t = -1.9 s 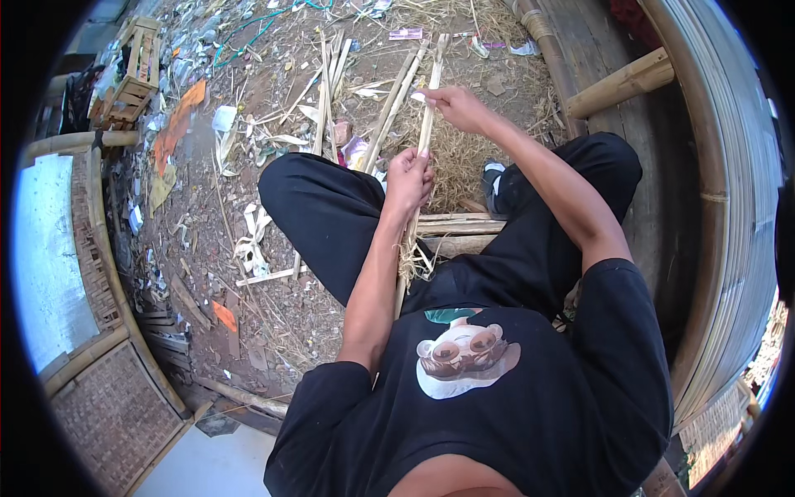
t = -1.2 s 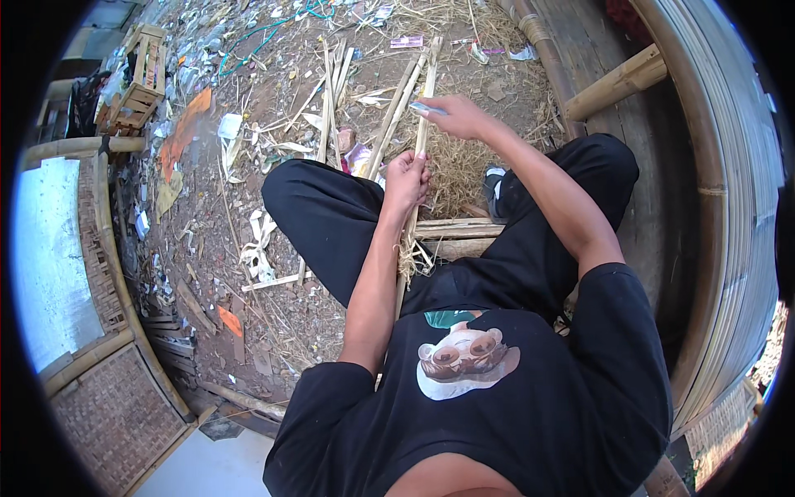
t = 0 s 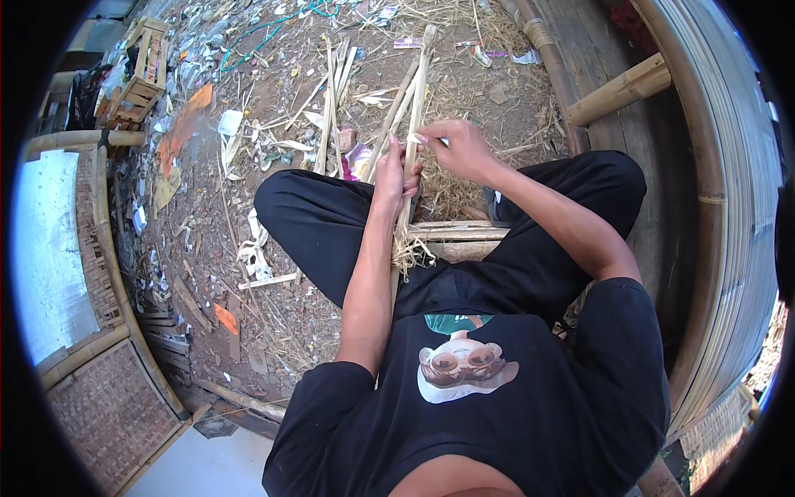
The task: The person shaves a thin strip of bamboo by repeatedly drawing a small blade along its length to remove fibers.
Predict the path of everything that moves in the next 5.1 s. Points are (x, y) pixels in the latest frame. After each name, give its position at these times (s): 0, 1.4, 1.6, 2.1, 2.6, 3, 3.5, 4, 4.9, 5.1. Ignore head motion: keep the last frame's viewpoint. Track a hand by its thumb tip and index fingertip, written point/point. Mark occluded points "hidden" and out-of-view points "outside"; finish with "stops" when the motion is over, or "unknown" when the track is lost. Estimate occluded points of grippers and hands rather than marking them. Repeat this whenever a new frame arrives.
long thin bamboo strip: (410, 164) (382, 166) (359, 136) (291, 125) (379, 160) (401, 166) (420, 162) (423, 161) (408, 152) (407, 154)
small metal blade: (429, 139) (464, 194) (463, 188) (469, 128) (472, 96) (433, 78) (436, 74) (431, 90) (422, 120) (417, 113)
left hand: (394, 131)/(422, 148) (380, 124)/(390, 142) (358, 87)/(367, 105) (288, 72)/(300, 87) (389, 121)/(399, 139) (409, 148)/(418, 150) (429, 155)/(427, 153) (430, 154)/(425, 156) (414, 147)/(409, 152) (423, 148)/(422, 151)
right hand: (426, 133)/(420, 127) (470, 189)/(453, 185) (470, 184)/(453, 180) (474, 127)/(468, 117) (475, 106)/(470, 86) (442, 77)/(426, 64) (449, 76)/(431, 63) (438, 89)/(427, 80) (417, 111)/(404, 100) (413, 103)/(403, 98)

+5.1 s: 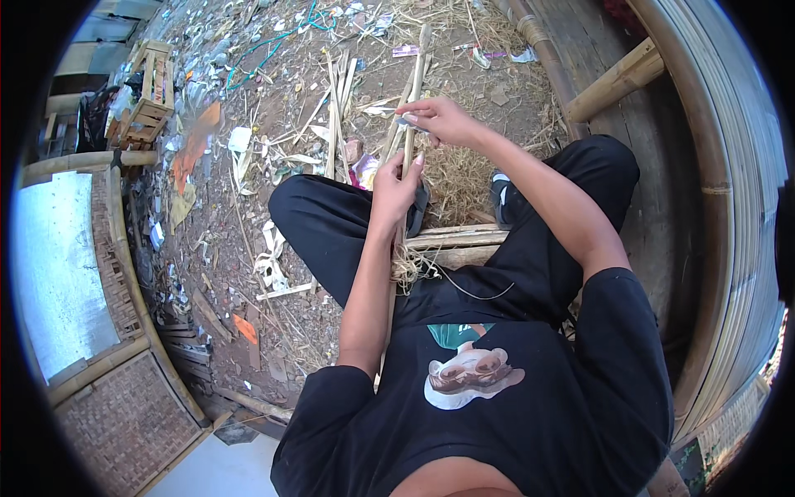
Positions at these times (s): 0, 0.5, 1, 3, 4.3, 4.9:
small metal blade: (414, 123) (419, 104) (425, 100) (419, 90) (418, 105) (398, 134)
left hand: (421, 157)/(421, 160) (419, 196)/(424, 197) (420, 193)/(417, 196) (420, 189)/(415, 195) (417, 190)/(414, 194) (408, 185)/(406, 190)
right hand: (408, 113)/(399, 109) (420, 99)/(410, 92) (439, 98)/(410, 82) (429, 89)/(409, 77) (413, 108)/(413, 96) (401, 128)/(394, 125)

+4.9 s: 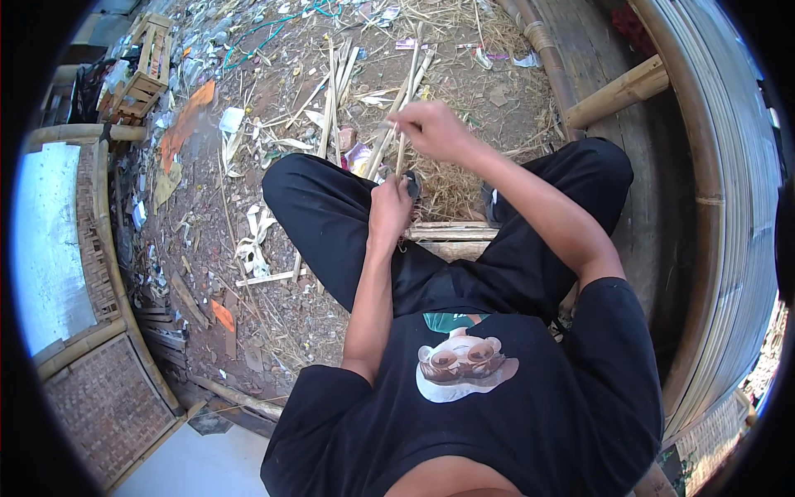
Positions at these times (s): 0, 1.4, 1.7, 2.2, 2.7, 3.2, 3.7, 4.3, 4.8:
long thin bamboo strip: (400, 164) (417, 163) (417, 164) (412, 162) (415, 160) (415, 163) (415, 161) (415, 160) (400, 163)
small metal blade: (400, 122) (429, 61) (424, 76) (407, 117) (423, 79) (422, 99) (425, 101) (423, 99) (440, 114)
left hand: (404, 175)/(401, 181) (424, 177)/(417, 188) (422, 176)/(415, 187) (417, 171)/(411, 180) (419, 172)/(413, 181) (419, 174)/(414, 183) (417, 173)/(413, 179) (416, 174)/(412, 179) (406, 171)/(402, 180)
right hand: (404, 116)/(397, 112) (436, 60)/(422, 48) (428, 76)/(416, 65) (418, 107)/(395, 102) (434, 78)/(415, 66) (426, 98)/(415, 88) (422, 98)/(416, 86) (424, 97)/(423, 98) (442, 115)/(435, 109)

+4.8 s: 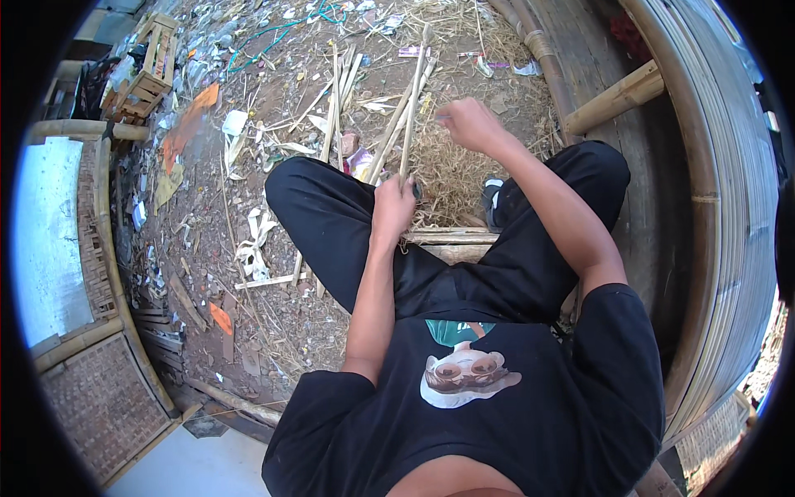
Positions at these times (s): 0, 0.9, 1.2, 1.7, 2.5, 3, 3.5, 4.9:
long thin bamboo strip: (404, 166) (417, 166) (418, 167) (418, 170) (417, 165) (404, 166) (413, 164) (420, 164)
small metal blade: (443, 119) (430, 73) (430, 73) (429, 91) (438, 86) (449, 113) (430, 73) (436, 84)
left hand: (409, 175)/(405, 184) (426, 175)/(427, 186) (427, 177)/(426, 186) (424, 178)/(421, 189) (423, 175)/(422, 186) (412, 173)/(415, 183) (422, 173)/(429, 183) (427, 173)/(432, 183)
right hand: (446, 121)/(438, 114) (435, 73)/(427, 63) (436, 74)/(426, 63) (433, 90)/(425, 82) (426, 82)/(426, 80) (447, 120)/(442, 109) (437, 71)/(427, 61) (424, 79)/(426, 74)

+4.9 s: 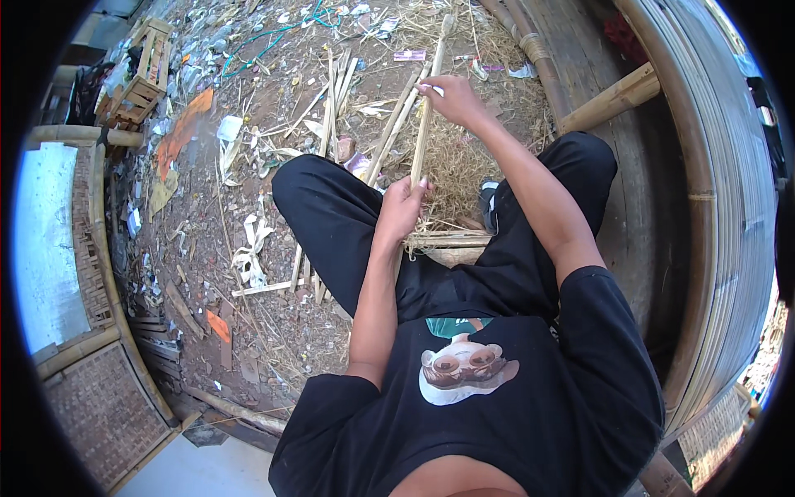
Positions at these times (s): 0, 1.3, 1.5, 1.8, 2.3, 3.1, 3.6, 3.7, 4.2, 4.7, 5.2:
small metal blade: (432, 88) (446, 89) (431, 81) (424, 75) (427, 66) (429, 79) (431, 81) (441, 82) (419, 103) (458, 89) (435, 70)
right hand: (419, 84)/(421, 78) (446, 97)/(439, 82) (439, 83)/(424, 70) (431, 75)/(418, 63) (437, 65)/(425, 52) (433, 79)/(422, 67) (432, 75)/(430, 78) (429, 75)/(430, 71) (416, 96)/(412, 91) (452, 95)/(449, 78) (440, 72)/(430, 60)

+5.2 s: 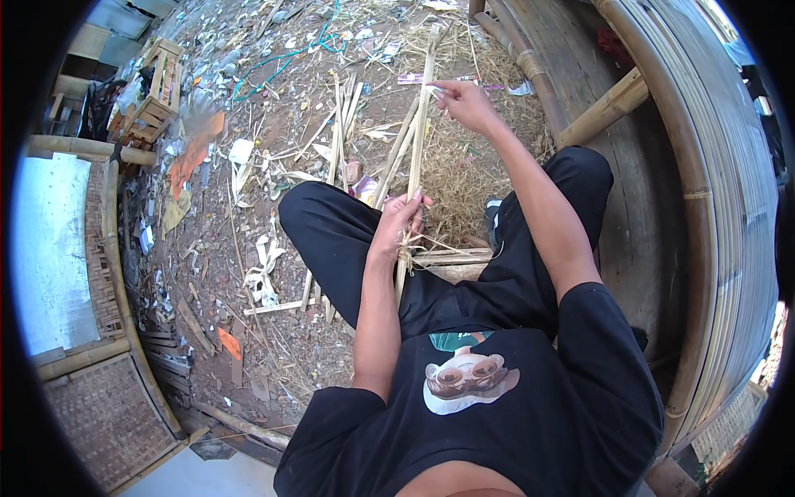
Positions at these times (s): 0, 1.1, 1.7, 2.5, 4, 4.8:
long thin bamboo strip: (414, 181) (420, 185) (421, 185) (400, 192) (390, 194) (408, 179)
small metal blade: (436, 92) (435, 109) (441, 110) (438, 191) (500, 130) (405, 106)
left hand: (419, 191)/(431, 201) (428, 192)/(435, 207) (428, 191)/(436, 206) (409, 192)/(415, 205) (412, 207)/(400, 202) (413, 188)/(420, 198)
right hand: (441, 94)/(431, 83) (430, 108)/(425, 100) (429, 109)/(427, 102) (435, 190)/(424, 183) (497, 144)/(488, 127) (413, 108)/(399, 95)

